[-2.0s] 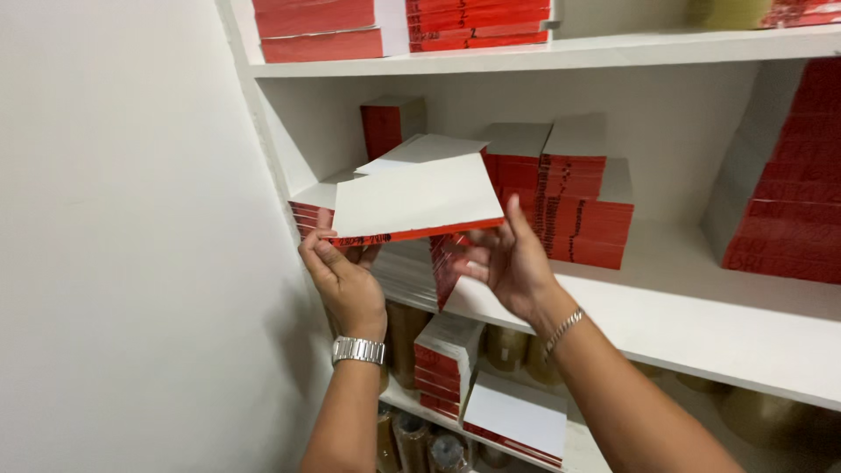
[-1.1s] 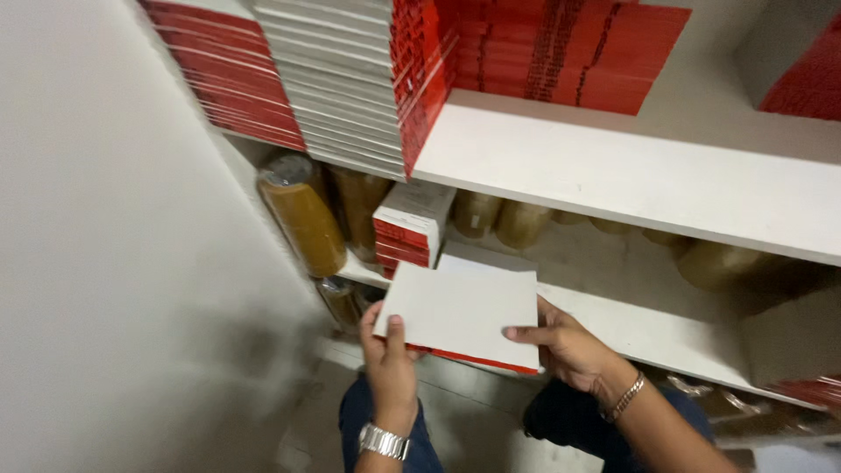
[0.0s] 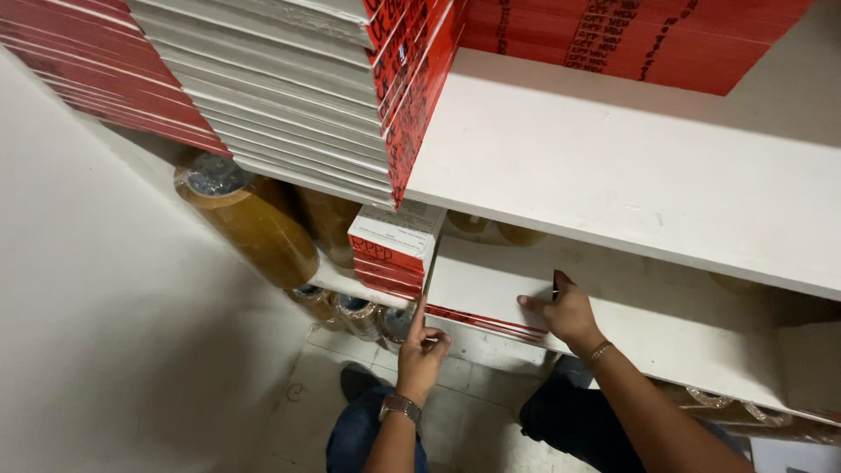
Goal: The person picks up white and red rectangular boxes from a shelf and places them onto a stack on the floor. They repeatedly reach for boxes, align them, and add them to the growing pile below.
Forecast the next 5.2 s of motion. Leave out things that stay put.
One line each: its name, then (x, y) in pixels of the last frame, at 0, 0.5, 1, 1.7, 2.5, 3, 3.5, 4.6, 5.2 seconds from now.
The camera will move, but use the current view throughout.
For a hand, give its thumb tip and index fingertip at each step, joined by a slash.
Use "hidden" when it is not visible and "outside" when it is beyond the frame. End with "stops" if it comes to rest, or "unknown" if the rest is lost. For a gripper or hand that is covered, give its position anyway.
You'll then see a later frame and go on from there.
right hand: (520, 298)/(545, 284) (516, 298)/(552, 271) (518, 301)/(554, 267) (519, 305)/(563, 262) (645, 190)/(659, 95) (675, 205)/(663, 117) (699, 84)/(630, 58) outside unknown

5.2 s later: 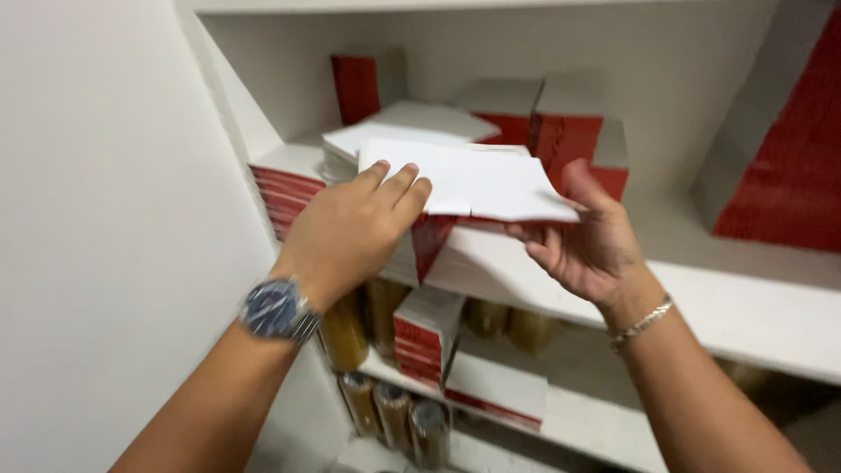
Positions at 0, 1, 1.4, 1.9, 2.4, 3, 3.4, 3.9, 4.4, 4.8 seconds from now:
white pad with red spine and torn cover: (463, 181) (514, 381) (498, 368) stops
left hand: (396, 205)/(423, 179) (460, 402)/(449, 382) (460, 393)/(446, 368) (466, 399)/(439, 370) (465, 399)/(442, 372) (485, 399)/(479, 404) (478, 398)/(462, 400) (475, 393)/(442, 372) (471, 392)/(441, 377) (468, 389)/(441, 373)
right hand: (578, 164)/(521, 194) (535, 398)/(542, 389) (521, 379)/(531, 377) (538, 374)/(551, 379) (531, 378)/(547, 364) (535, 348)/(540, 343) (534, 360)/(542, 352) (537, 363)/(541, 364) (530, 351)/(534, 355) (535, 358)/(541, 361)

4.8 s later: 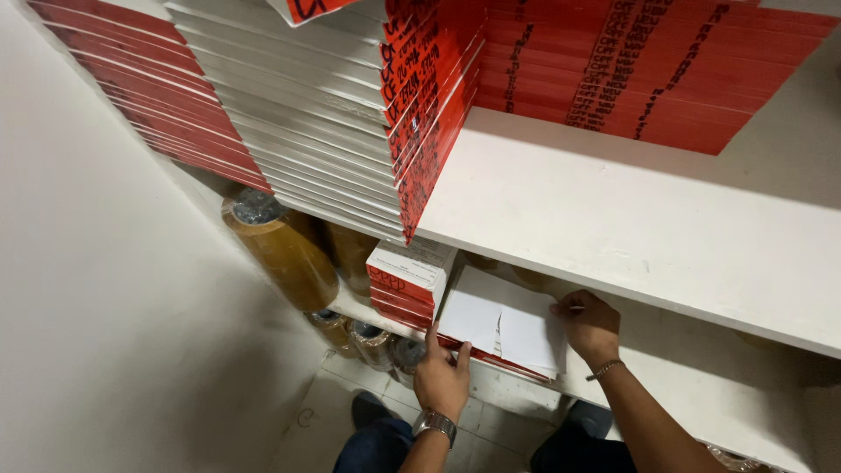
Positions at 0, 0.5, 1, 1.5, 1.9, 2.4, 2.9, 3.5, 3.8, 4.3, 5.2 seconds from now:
white pad with red spine and torn cover: (501, 323) (501, 322) (514, 344) (514, 344) (514, 344) (514, 344) hidden hidden hidden hidden hidden
white pad with red spine: (315, 9) (315, 9) (315, 9) (315, 9) outside (548, 258) (536, 376) (515, 319) (513, 318) (507, 320) (502, 316)
left hand: (466, 345)/(432, 323) (467, 346)/(432, 325) (472, 346)/(471, 335) (393, 57)/outside (343, 97)/outside outside/(487, 444) (453, 438)/(424, 363) (449, 366)/(429, 327) (451, 370)/(431, 330) (454, 375)/(430, 332) (452, 368)/(426, 318)
right hand: (552, 307)/(559, 309) (552, 308)/(560, 297) (528, 348)/(528, 338) (641, 246)/(636, 209) (723, 212)/(657, 182) (779, 312)/(690, 276) (599, 443)/(590, 396) (543, 359)/(553, 331) (541, 353)/(549, 333) (538, 351)/(549, 329) (537, 344)/(575, 305)

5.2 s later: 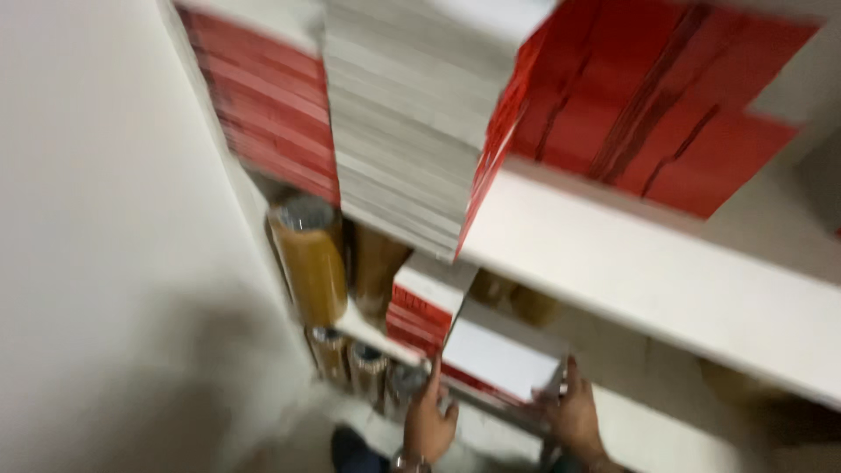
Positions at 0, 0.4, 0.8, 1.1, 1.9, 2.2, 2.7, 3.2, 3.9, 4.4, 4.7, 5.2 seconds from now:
white pad with red spine: (480, 13) (480, 13) (480, 13) outside (622, 19) (748, 182) (599, 453) (543, 370) (515, 360) (514, 363) (510, 363) (517, 370)
left hand: (454, 406)/(435, 353) (420, 316)/(414, 295) (549, 102)/outside (534, 94)/(502, 24) (633, 119)/(612, 79) (669, 283)/(690, 236) outside (465, 421)/(445, 376) (475, 406)/(442, 367) (470, 409)/(441, 368) (467, 410)/(440, 368) (470, 373)/(474, 361)
right hand: (536, 390)/(572, 356) (563, 383)/(568, 342) (676, 271)/(678, 221) (665, 278)/(663, 240) (706, 252)/(691, 230) outside/(731, 241) outside/(621, 444) (571, 398)/(578, 381) (541, 380)/(546, 369) (542, 387)/(573, 364) (541, 388)/(574, 364) (569, 392)/(559, 354)

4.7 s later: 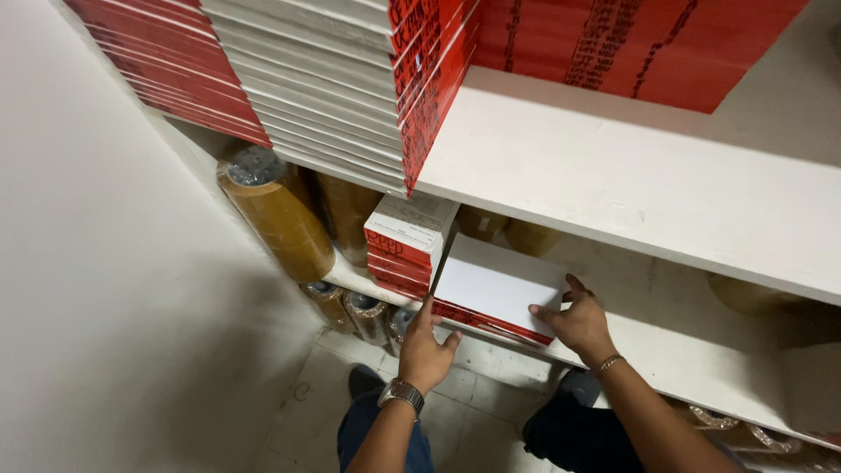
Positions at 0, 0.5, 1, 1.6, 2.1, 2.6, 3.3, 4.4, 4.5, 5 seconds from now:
white pad with red spine: outside outside outside outside outside (590, 301) (537, 299) (507, 274) stops
left hand: (458, 338)/(428, 299) (444, 304)/(449, 290) outside outside (465, 38)/outside (546, 447)/(530, 363) (450, 353)/(446, 319) (461, 320)/(434, 287) (460, 321)/(435, 288) (455, 316)/(431, 286)
right hand: (533, 308)/(569, 280) (551, 313)/(541, 274) (700, 180)/(714, 112) (705, 192)/(709, 123) (753, 164)/(725, 119) (743, 216)/(603, 234) (584, 334)/(584, 307) (527, 307)/(545, 293) (528, 307)/(548, 293) (529, 314)/(553, 290)

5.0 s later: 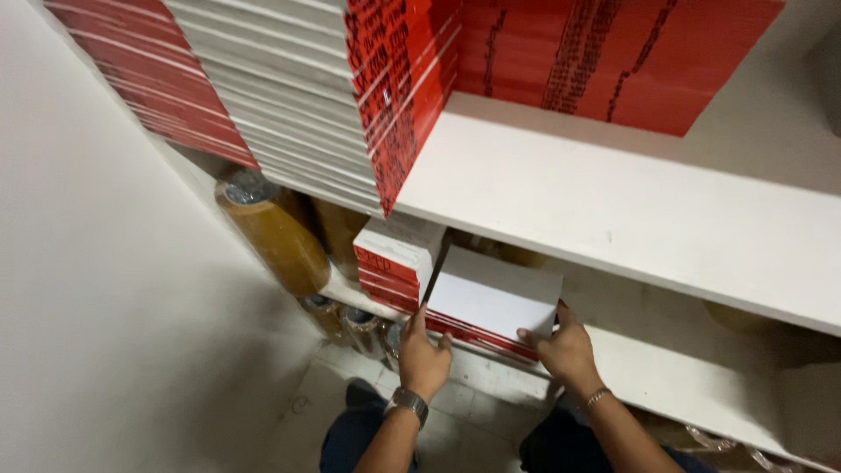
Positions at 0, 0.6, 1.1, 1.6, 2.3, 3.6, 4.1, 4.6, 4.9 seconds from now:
white pad with red spine: outside outside outside outside outside outside outside (722, 231) (705, 179)
left hand: (445, 334)/(423, 303) (445, 329)/(422, 309) (451, 331)/(421, 308) (456, 334)/(419, 311) (396, 248)/(393, 228) unknown
right hand: (519, 333)/(544, 308) (517, 328)/(555, 322) (518, 327)/(541, 327) (521, 329)/(531, 329) (580, 340)/(571, 293) (656, 227)/(657, 198) (654, 228)/(656, 192) outside/(784, 188) (808, 186)/(824, 154)

